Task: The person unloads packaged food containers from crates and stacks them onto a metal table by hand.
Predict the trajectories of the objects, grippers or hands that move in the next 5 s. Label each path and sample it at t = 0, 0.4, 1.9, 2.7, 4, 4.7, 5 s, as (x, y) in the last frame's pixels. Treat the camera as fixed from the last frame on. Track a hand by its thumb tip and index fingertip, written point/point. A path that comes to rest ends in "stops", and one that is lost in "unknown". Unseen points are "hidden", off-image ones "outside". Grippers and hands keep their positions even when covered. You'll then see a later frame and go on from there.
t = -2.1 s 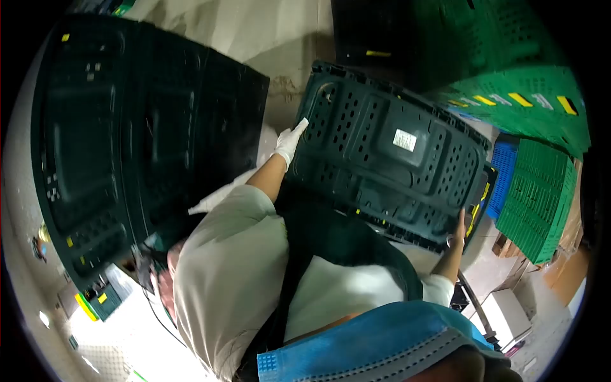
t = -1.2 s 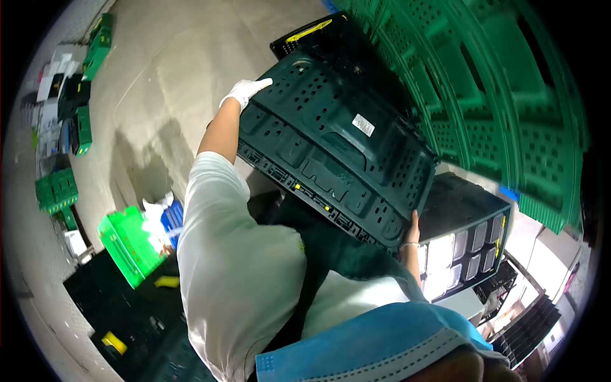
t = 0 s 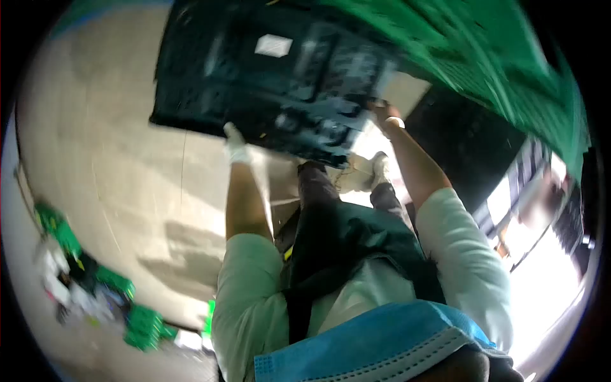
folded dark green crate: (267, 76) (257, 68) (257, 68) hidden hidden hidden hidden
dark green crate with yellow handles: (482, 162) (482, 162) (514, 225) (535, 261) (531, 304) stops
black tray of bean sprouts: hidden hidden (490, 236) (515, 267) (513, 322) (502, 311) (502, 311)
left hand: (231, 120)/(238, 136) (371, 233)/(360, 236) (531, 226)/(537, 220) (555, 283)/(545, 286) (551, 289)/(548, 288) (558, 272)/(558, 266) (560, 269)/(556, 265)
right hand: (367, 108)/(379, 105) (486, 229)/(475, 227) (513, 238)/(510, 237) (539, 281)/(537, 278) (506, 329)/(503, 330) stops

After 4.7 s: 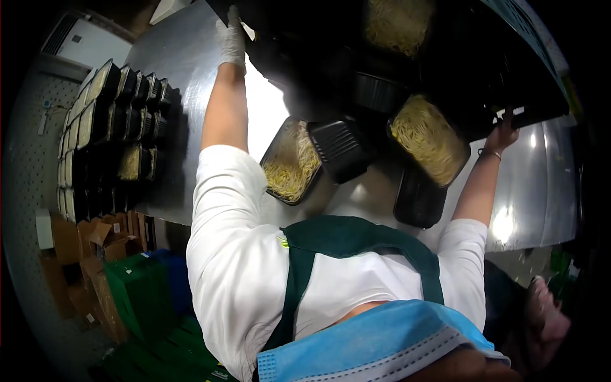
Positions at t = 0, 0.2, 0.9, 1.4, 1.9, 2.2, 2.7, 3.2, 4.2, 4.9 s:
dark green crate with yellow handles: (401, 62) (386, 72) (149, 201) stops
black tray of bean sprouts: hidden hidden (243, 172) (244, 201) (210, 233) (145, 246) (132, 210) (115, 222) (115, 222) hidden
black tray of bean sprouts: hidden hidden hidden (507, 163) (499, 210) (501, 218) outside (165, 217) (113, 219) (113, 219)
black tray of bean sprouts: (291, 162) (291, 162) (291, 162) (291, 162) (291, 162) (291, 162) (291, 162) (291, 162) (206, 206) (105, 228)
black tray of bean sprouts: hidden hidden (285, 153) (285, 153) (285, 153) (285, 153) (285, 153) (285, 153) (250, 216) (100, 197)
left hand: (231, 7)/(236, 9) (200, 46)/(232, 34) (200, 121)/(219, 110) (236, 201)/(210, 172) (198, 248)/(188, 227) (144, 260)/(141, 247) (130, 224)/(129, 226) (148, 234)/(154, 234) (194, 233)/(202, 236) (111, 245)/(115, 245)
right hand: (510, 106)/(506, 107) (510, 110)/(508, 103) (511, 151)/(505, 134) (504, 158)/(512, 152) (529, 199)/(518, 179) (536, 210)/(527, 199) outside/(460, 349) (162, 260)/(150, 255) (257, 258)/(262, 267) (114, 174)/(116, 175)

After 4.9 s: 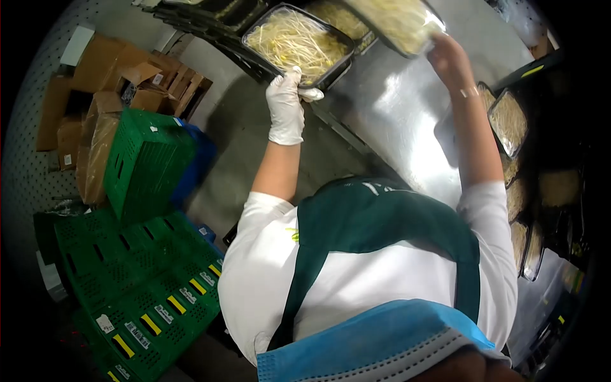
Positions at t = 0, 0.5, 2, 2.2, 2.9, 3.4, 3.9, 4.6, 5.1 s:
black tray of bean sprouts: (294, 43) (316, 30) (316, 30) (316, 30) hidden hidden hidden hidden hidden
black tray of bean sprouts: (396, 19) outside hidden hidden hidden hidden hidden hidden hidden
black tray of bean sprouts: (509, 121) (509, 121) outside (314, 7) stops
black tray of bean sprouts: (488, 224) (488, 224) (488, 224) (488, 224) (485, 219) (422, 125) (363, 81) outside outside
black tray of bean sprouts: (517, 244) (517, 244) (517, 244) (517, 244) (509, 247) (470, 182) (488, 118) (445, 31) outside
black tray of bean sprouts: hidden hidden hidden hidden hidden hidden (520, 212) (520, 212) (476, 167)
left hand: (296, 70)/(304, 76) (292, 43)/(309, 67) (274, 15)/(274, 18) (281, 14)/(287, 23) (485, 228)/(512, 222) (401, 123)/(400, 134) (349, 116)/(349, 109) outside/(264, 8) (468, 203)/(491, 168)
right hand: (438, 32)/(433, 34) (489, 109)/(473, 110) outside/(384, 5) (466, 128)/(465, 129) (512, 270)/(509, 277) (488, 212)/(487, 210) (504, 155)/(494, 142) (499, 91)/(503, 72) (459, 205)/(481, 186)

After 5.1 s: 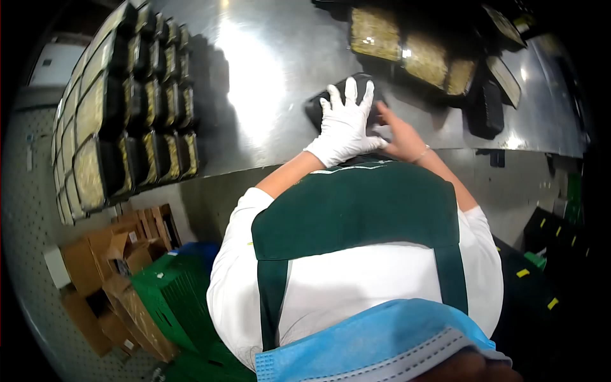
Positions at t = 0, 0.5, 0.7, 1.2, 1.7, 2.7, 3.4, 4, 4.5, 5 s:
black tray of bean sprouts: (346, 105) (336, 58) (308, 92) (289, 131) (306, 125) hidden (295, 136) (217, 58) hidden hidden
black tray of bean sprouts: (425, 59) (432, 55) (442, 62) (307, 106) (300, 80) hidden (290, 128) (209, 47) hidden hidden
black tray of bean sprouts: (374, 33) (374, 33) (374, 33) (374, 33) (365, 38) (298, 96) (300, 111) (219, 30) hidden hidden
black tray of bean sprouts: (460, 76) (460, 76) (460, 76) (460, 76) (460, 76) (456, 53) (285, 81) (211, 5) hidden hidden
black tray of bean sprouts: hidden hidden hidden hidden hidden hidden hidden (328, 26) (328, 26) (327, 10)
left hand: (378, 139)/(364, 84) (295, 69)/(306, 63) (296, 91)/(310, 87) (295, 129)/(299, 131) (288, 89)/(299, 106) (288, 126)/(298, 121) (297, 133)/(303, 123) (223, 54)/(226, 51) (225, 29)/(234, 34) (267, 50)/(269, 49)
right hand: (378, 143)/(381, 103) (423, 72)/(415, 75) (439, 82)/(432, 84) (353, 121)/(350, 126) (374, 52)/(375, 57) (476, 60)/(476, 51) (303, 143)/(282, 132) (202, 14)/(191, 11) (183, 1)/outside (325, 4)/(323, 4)

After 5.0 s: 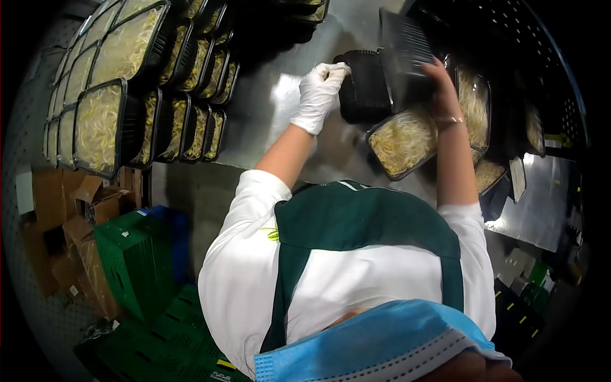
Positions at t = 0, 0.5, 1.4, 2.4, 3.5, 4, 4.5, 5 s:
black tray of bean sprouts: (406, 53) outside hidden hidden hidden hidden hidden hidden
black tray of bean sprouts: (363, 86) (363, 86) (334, 83) (291, 53) (298, 71) hidden hidden hidden
black tray of bean sprouts: (403, 141) (403, 141) (392, 137) (284, 33) (284, 33) hidden hidden hidden
black tray of bean sprouts: (474, 107) (474, 107) (474, 107) (474, 107) (269, 12) (289, 9) (289, 9) hidden
black tray of bean sprouts: hidden (474, 172) (474, 172) hidden (460, 153) (351, 98) outside (238, 4)
black tray of bean sprouts: hidden (442, 90) (442, 90) (442, 90) (442, 90) (442, 90) (424, 94) (342, 114)
black tray of bean sprouts: hidden (405, 59) (405, 59) (405, 59) (405, 59) (405, 59) (405, 59) (390, 59)
left hand: (346, 68)/(345, 66) outside (355, 85)/(319, 44) (263, 50)/(271, 45) (256, 17)/(265, 19) (356, 135)/(355, 121) outside/(296, 20) (338, 130)/(343, 136)
right hand: (427, 63)/(417, 54) (450, 100)/(437, 85) (406, 170)/(410, 156) (316, 66)/(312, 37) (446, 167)/(435, 160) (389, 154)/(383, 153) (449, 106)/(459, 104) (398, 67)/(390, 30)

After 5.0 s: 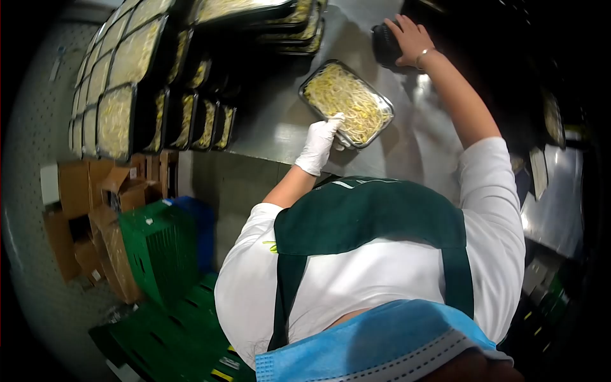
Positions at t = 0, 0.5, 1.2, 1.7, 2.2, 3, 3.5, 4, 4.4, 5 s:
black tray of bean sprouts: (347, 103) (300, 104) (303, 88) (303, 88) (303, 88) (303, 88) hidden hidden hidden hidden
black tray of bean sprouts: (391, 46) (333, 71) (286, 76) (286, 76) (286, 76) (286, 76) hidden hidden hidden hidden
black tray of bean sprouts: (499, 169) (499, 169) (495, 165) (406, 145) (267, 73) (281, 51) (281, 51) (281, 51) (281, 51) hidden
black tray of bean sprouts: (509, 198) (509, 198) (509, 198) (513, 184) (505, 192) outside outside outside outside hidden
black tray of bean sprouts: hidden (426, 23) (426, 23) (426, 23) (426, 23) (426, 23) (424, 19) (423, 16) (401, 138) (341, 150)
black tray of bean sprouts: (554, 119) (554, 119) (554, 119) (554, 119) (554, 119) (554, 119) (554, 119) (554, 119) (554, 119) (451, 145)
left hand: (340, 118)/(346, 125) (319, 110)/(328, 112) (336, 117)/(344, 135) (398, 157)/(400, 166) (248, 91)/(276, 99) outside outside (373, 33)/(375, 38) (417, 131)/(416, 140) (338, 179)/(344, 183)
right hand: (402, 54)/(388, 18) (348, 102)/(372, 58) (489, 172)/(507, 170) (498, 183)/(517, 177) (507, 209)/(519, 201) (428, 72)/(422, 71) outside (430, 36)/(434, 28) (509, 130)/(533, 129) (476, 158)/(467, 149)

